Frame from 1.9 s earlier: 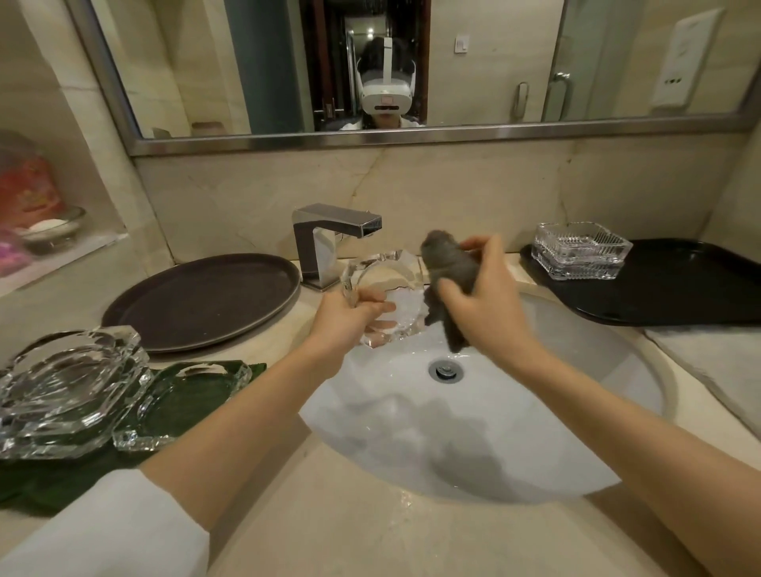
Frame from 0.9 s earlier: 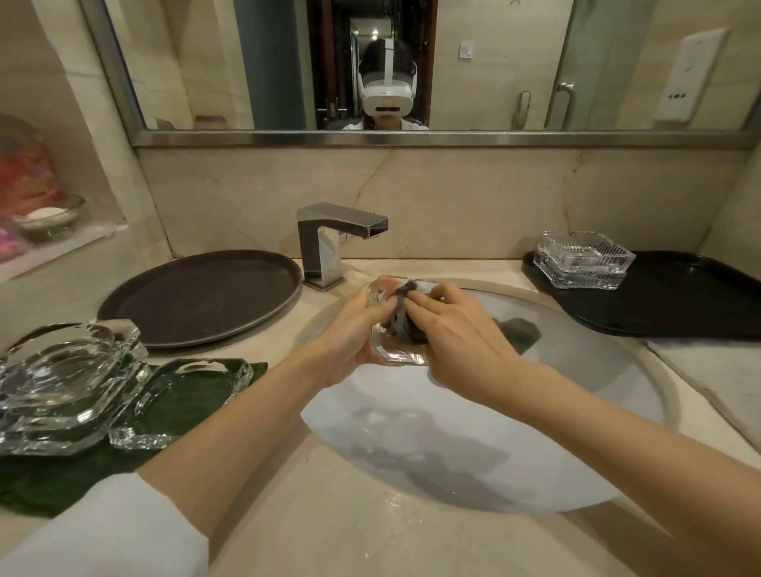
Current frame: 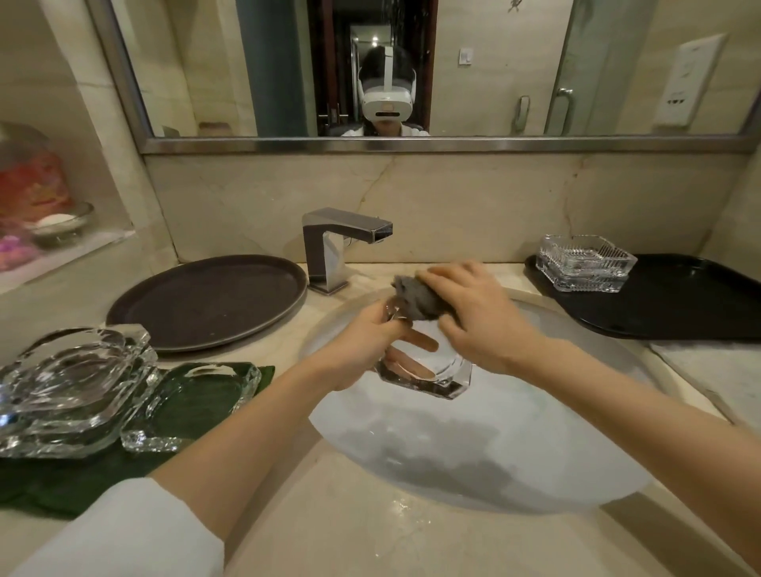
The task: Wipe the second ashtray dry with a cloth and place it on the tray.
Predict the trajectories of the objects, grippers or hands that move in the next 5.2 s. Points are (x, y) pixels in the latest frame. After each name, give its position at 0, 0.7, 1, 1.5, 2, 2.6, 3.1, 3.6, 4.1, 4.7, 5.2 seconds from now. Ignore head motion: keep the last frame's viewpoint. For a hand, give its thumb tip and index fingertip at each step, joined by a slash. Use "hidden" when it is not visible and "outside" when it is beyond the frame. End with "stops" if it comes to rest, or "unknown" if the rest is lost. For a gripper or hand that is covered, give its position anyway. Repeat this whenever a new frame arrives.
octagonal clear glass ashtray: (424, 352) (420, 345) (404, 308) (438, 332) (412, 324) (414, 326) (390, 278) (414, 316) (415, 330) (422, 323) (416, 326)
dark gray cloth: (423, 299) (435, 312) (440, 314) (456, 304) (438, 308) (455, 341) (411, 329) (457, 325) (450, 321) (435, 322) (446, 334)
left hand: (414, 323)/(429, 303) (405, 306)/(421, 297) (388, 280)/(399, 269) (424, 309)/(420, 302) (397, 292)/(405, 300) (398, 297)/(402, 301) (373, 273)/(375, 276) (395, 276)/(409, 294) (392, 294)/(406, 304) (406, 284)/(420, 298) (399, 282)/(410, 296)
right hand: (433, 310)/(418, 276) (419, 304)/(419, 298) (441, 281)/(434, 278) (435, 291)/(448, 299) (438, 276)/(434, 271) (422, 317)/(426, 296) (413, 288)/(419, 287) (452, 258)/(429, 280) (401, 334)/(384, 305) (450, 337)/(442, 330) (450, 355)/(437, 348)

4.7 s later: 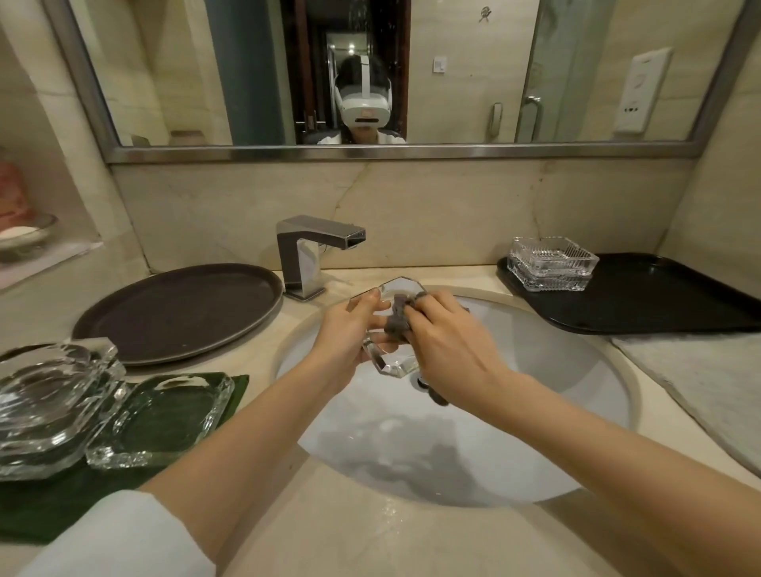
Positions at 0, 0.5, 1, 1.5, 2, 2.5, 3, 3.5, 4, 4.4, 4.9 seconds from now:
octagonal clear glass ashtray: (395, 326) (388, 330) (381, 326) (402, 312) (385, 305) (389, 306) (439, 297) (572, 259) (578, 301) stops
dark gray cloth: (407, 325) (418, 336) (413, 348) (416, 373) (413, 395) (443, 401) (496, 353) (690, 313) (672, 339) (668, 343) (689, 311)
left hand: (377, 288)/(392, 302) (371, 287)/(382, 300) (362, 287)/(377, 300) (384, 289)/(391, 284) (362, 289)/(357, 285) (362, 283)/(363, 279) (415, 270)/(421, 295) (546, 256)/(556, 270) (548, 290)/(543, 297) (551, 297)/(532, 291) (556, 285)/(535, 284)
right hand: (421, 339)/(414, 332) (422, 356)/(410, 350) (415, 357)/(394, 350) (434, 280)/(391, 294) (413, 306)/(380, 320) (453, 290)/(417, 327) (467, 300)/(463, 307) (593, 259)/(617, 264) (596, 290)/(603, 297) (591, 298)/(602, 299) (640, 243)/(652, 253)

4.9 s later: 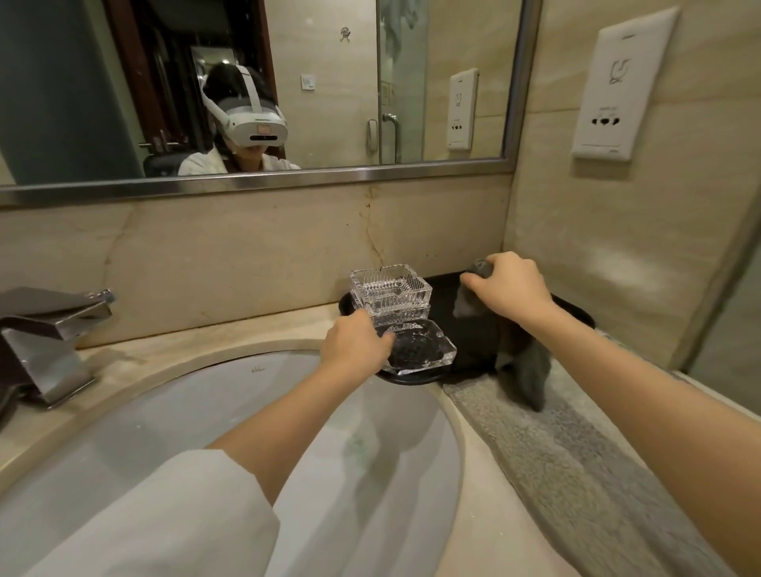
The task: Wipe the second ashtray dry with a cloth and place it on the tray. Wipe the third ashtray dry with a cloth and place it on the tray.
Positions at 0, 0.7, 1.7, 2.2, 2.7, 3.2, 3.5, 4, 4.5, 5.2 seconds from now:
square clear glass ashtray: hidden hidden outside outside (26, 496) (39, 497) (15, 486) (18, 478) outside outside
dark gray cloth: (514, 339) (163, 451) outside (95, 423) (86, 432) (135, 570) (156, 523) outside (47, 466) (114, 428)
left hand: (388, 327)/(369, 328) (98, 417)/(115, 397) outside outside/(12, 458) (55, 502)/(90, 422) (43, 452)/(92, 429) (35, 443)/(57, 405) (5, 438)/(56, 406) outside/(0, 397) outside/(19, 398)
right hand: (460, 271)/(475, 279) (72, 405)/(106, 354) outside (48, 357)/(69, 317) (113, 465)/(131, 453) (68, 472)/(66, 450) (153, 507)/(136, 490) outside (75, 527)/(37, 511) (156, 516)/(129, 467)

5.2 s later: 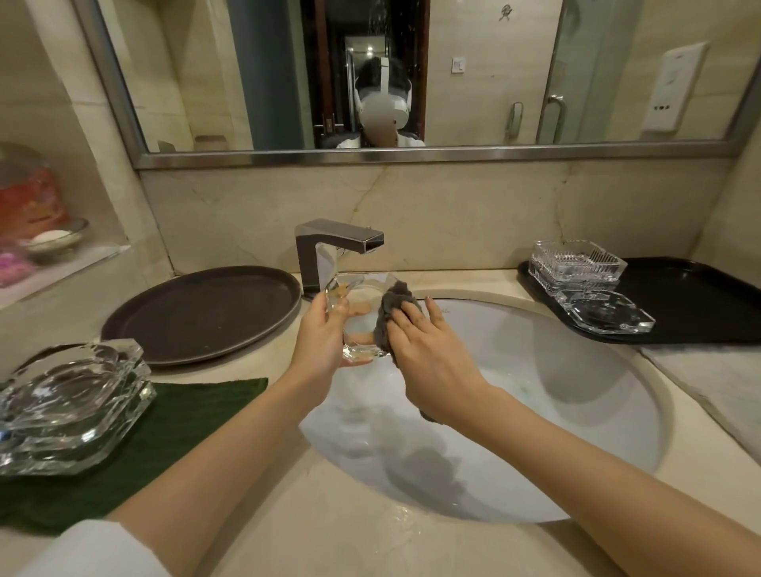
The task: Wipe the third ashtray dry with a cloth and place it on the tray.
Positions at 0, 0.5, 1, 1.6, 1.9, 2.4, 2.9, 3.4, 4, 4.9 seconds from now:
square clear glass ashtray: (365, 316) (380, 321) (381, 316) (392, 324) (402, 338) (398, 352) (385, 332) (366, 317) (386, 321) (406, 346)
dark gray cloth: (395, 316) (394, 379) (426, 363) (441, 357) (447, 358) (433, 377) (428, 376) (399, 402) (403, 365) (409, 276)
left hand: (341, 293)/(351, 283) (349, 299)/(365, 289) (349, 290)/(362, 283) (371, 303)/(379, 296) (378, 308)/(383, 302) (368, 317)/(385, 309) (362, 304)/(367, 296) (346, 305)/(343, 291) (345, 289)/(372, 286) (384, 315)/(390, 315)
right hand: (419, 380)/(401, 344) (372, 375)/(347, 299) (431, 325)/(420, 307) (427, 264)/(397, 287) (426, 279)/(415, 291) (390, 330)/(372, 297) (393, 320)/(387, 281) (376, 359)/(370, 340) (336, 342)/(342, 283) (412, 224)/(419, 196)

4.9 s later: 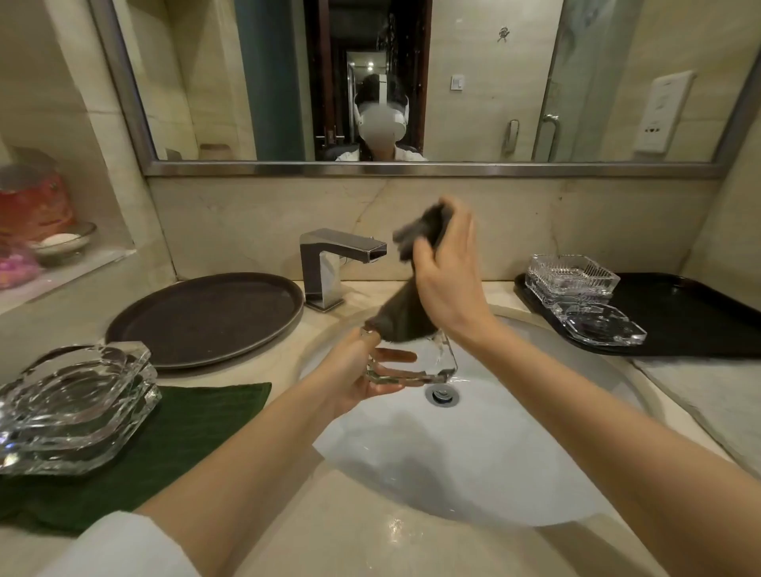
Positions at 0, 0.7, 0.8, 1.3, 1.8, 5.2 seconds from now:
square clear glass ashtray: (408, 353) (386, 337) (389, 340) (399, 320) (416, 330) (409, 332)
dark gray cloth: (413, 285) (403, 333) (403, 329) (435, 331) (438, 333) (442, 335)
left hand: (387, 323)/(393, 324) (369, 302)/(369, 294) (374, 306)/(378, 300) (374, 294)/(375, 281) (418, 304)/(389, 291) (383, 286)/(385, 316)
right hand: (417, 235)/(424, 210) (389, 358)/(377, 352) (391, 353)/(379, 351) (425, 311)/(424, 303) (425, 329)/(411, 315) (426, 300)/(421, 309)

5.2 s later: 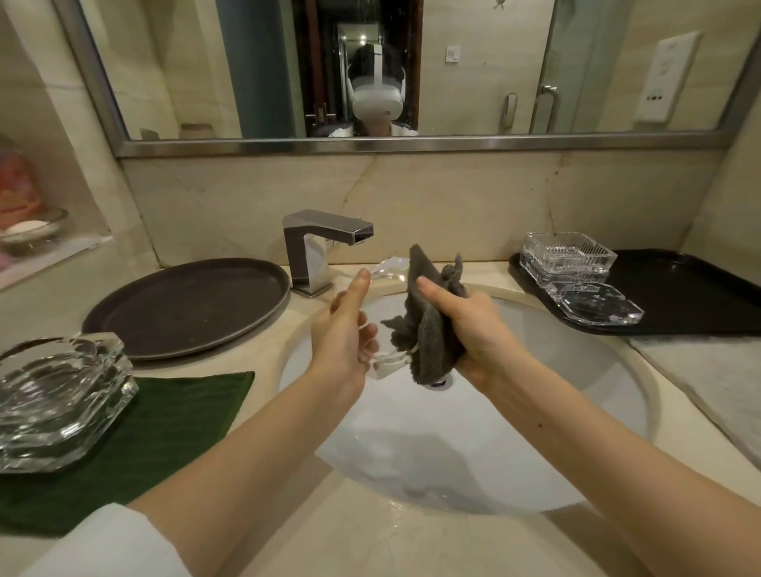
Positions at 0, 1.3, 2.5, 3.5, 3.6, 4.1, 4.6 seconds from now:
square clear glass ashtray: (395, 316) (396, 331) (477, 292) (594, 298) (594, 298) (597, 295) hidden
dark gray cloth: (428, 319) (391, 358) (562, 313) (685, 316) (684, 318) (687, 315) (588, 289)
left hand: (366, 269)/(371, 300) (375, 279)/(416, 306) (451, 250)/(473, 255) (572, 277)/(538, 277) (571, 279)/(540, 282) (570, 265)/(537, 274) (552, 267)/(546, 253)
right hand: (411, 282)/(407, 292) (381, 370)/(385, 366) (534, 278)/(540, 286) (612, 291)/(629, 301) (610, 289)/(628, 302) (613, 273)/(656, 293) (540, 239)/(560, 256)

